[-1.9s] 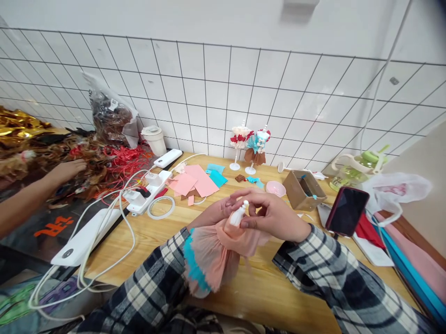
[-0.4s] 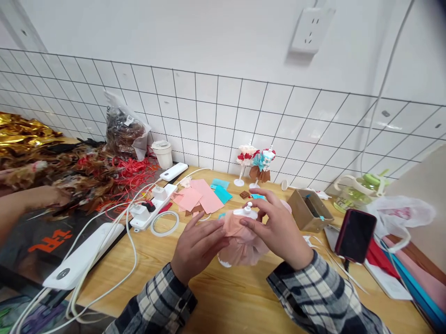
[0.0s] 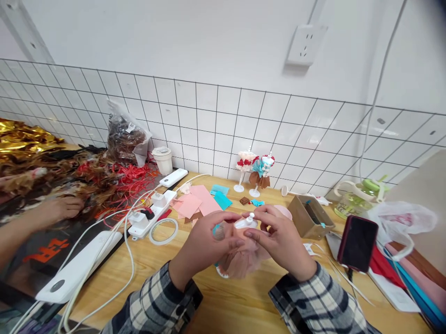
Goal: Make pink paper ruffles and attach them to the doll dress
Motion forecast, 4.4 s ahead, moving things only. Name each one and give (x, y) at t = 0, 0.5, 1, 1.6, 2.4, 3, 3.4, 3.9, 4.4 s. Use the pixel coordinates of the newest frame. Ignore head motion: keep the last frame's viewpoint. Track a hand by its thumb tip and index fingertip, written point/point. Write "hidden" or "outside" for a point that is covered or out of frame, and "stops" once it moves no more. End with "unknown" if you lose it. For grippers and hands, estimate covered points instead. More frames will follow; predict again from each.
small white mannequin in pink and blue paper dress: (241, 248) (245, 244) (240, 245) (239, 254) (240, 270) (240, 275) (246, 263) (243, 262) (243, 258)
pink paper bodice strip: (245, 236) (244, 238) (251, 238) (245, 246) (245, 262) (243, 262) (242, 256) (237, 254) (239, 246)
left hand: (242, 236)/(239, 217) (244, 229)/(242, 217) (236, 223)/(235, 213) (231, 225)/(234, 217) (237, 238)/(240, 228) (240, 229)/(242, 220) (239, 262)/(237, 226) (235, 265)/(235, 227) (240, 252)/(235, 223)
right hand: (245, 228)/(241, 216) (249, 228)/(248, 213) (273, 238)/(264, 243) (262, 239)/(256, 236) (251, 247)/(249, 245) (253, 258)/(245, 240) (250, 252)/(249, 235) (245, 250)/(246, 233) (240, 244)/(244, 228)

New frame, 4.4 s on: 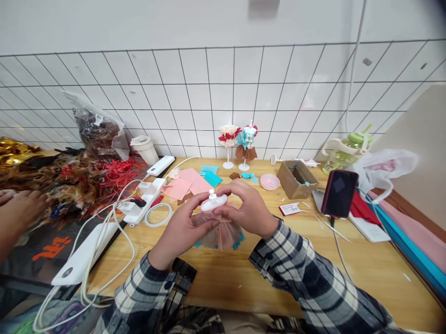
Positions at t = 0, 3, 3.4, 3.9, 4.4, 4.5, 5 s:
small white mannequin in pink and blue paper dress: (219, 224) (211, 235) (212, 229) (236, 236) (230, 229) (228, 225) (232, 229)
pink paper bodice strip: (214, 214) (203, 234) (210, 218) (231, 218) (223, 215) (221, 213) (231, 221)
left hand: (217, 219)/(212, 196) (202, 236)/(192, 226) (209, 212)/(197, 202) (231, 215)/(212, 199) (228, 223)/(216, 200) (227, 221)/(217, 199) (228, 221)/(229, 203)
right hand: (212, 212)/(216, 198) (234, 241)/(234, 239) (233, 258)/(221, 254) (226, 215)/(229, 189) (232, 219)/(230, 203) (230, 219)/(229, 202) (231, 215)/(229, 200)

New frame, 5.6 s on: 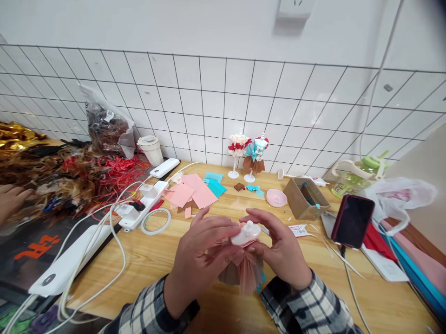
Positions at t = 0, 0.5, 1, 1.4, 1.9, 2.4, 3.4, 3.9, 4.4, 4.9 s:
small white mannequin in pink and blue paper dress: (243, 258) (246, 263) (250, 253) (264, 305) (267, 293) (249, 242) (222, 279) (220, 239) (223, 224) (225, 221)
pink paper bodice strip: (241, 249) (243, 255) (259, 239) (269, 283) (261, 266) (250, 227) (227, 293) (228, 252) (234, 241) (235, 238)
left hand: (234, 246)/(240, 232) (242, 257)/(236, 230) (245, 265)/(240, 223) (252, 254)/(251, 221) (254, 244)/(258, 222) (245, 224)/(237, 207) unknown
right hand: (246, 247)/(246, 216) (249, 251)/(246, 228) (275, 242)/(266, 218) (295, 283)/(263, 252) (274, 246)/(257, 208) (263, 222)/(253, 215) outside/(243, 286) (242, 273)/(230, 260) (251, 248)/(240, 230) (243, 241)/(243, 229)

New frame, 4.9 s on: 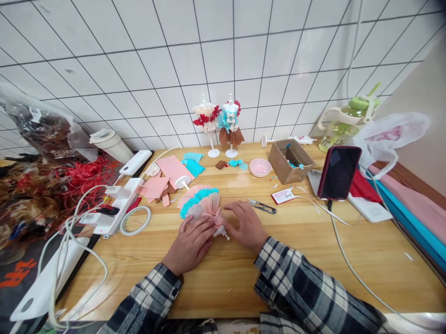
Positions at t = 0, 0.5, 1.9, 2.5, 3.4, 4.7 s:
left hand: (210, 239)/(219, 230) (208, 219)/(210, 214) (211, 210)/(215, 209) (219, 216)/(217, 214) (213, 209)/(212, 200) (208, 220)/(205, 218)
right hand: (224, 222)/(223, 210) (220, 225)/(220, 213) (220, 226)/(217, 225) (218, 227)/(216, 225) (215, 226)/(215, 220) (215, 214)/(215, 216)

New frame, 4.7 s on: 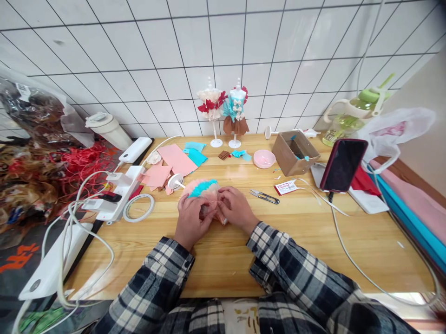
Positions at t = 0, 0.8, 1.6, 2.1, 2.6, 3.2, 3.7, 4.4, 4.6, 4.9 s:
pink paper bodice strip: (218, 210) (226, 203) (223, 202) (222, 204) (221, 195) stops
small red and white card: (286, 187) (286, 187) (286, 187) (286, 187) (286, 187) (286, 187) (281, 188) (276, 192) stops
left hand: (213, 208)/(210, 206) (219, 209)/(220, 206) (226, 204)/(225, 200) (224, 205)/(224, 201) (221, 202)/(217, 204) (239, 236)/(241, 235) (243, 238)/(245, 237) (276, 214)/(276, 198) stops
right hand: (219, 203)/(219, 204) (236, 204)/(238, 201) (229, 199)/(225, 198) (229, 204)/(223, 202) (245, 196)/(240, 184) (298, 186)/(297, 180) (289, 181)/(290, 180) (290, 188)/(290, 191) (287, 187)/(289, 190) (286, 182)/(285, 185)

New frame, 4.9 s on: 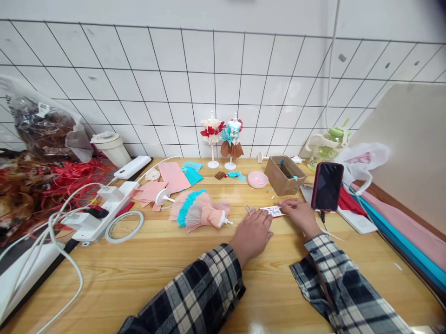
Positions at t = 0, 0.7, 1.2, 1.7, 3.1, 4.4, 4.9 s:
thin white tape strip: hidden hidden hidden hidden hidden (276, 207) (285, 204)
right hand: (280, 201)/(280, 205) (277, 205)/(278, 208) (279, 204)/(278, 207) (282, 199)/(280, 197) (279, 201)/(278, 198) (278, 203)/(276, 206) (292, 198)/(293, 191)

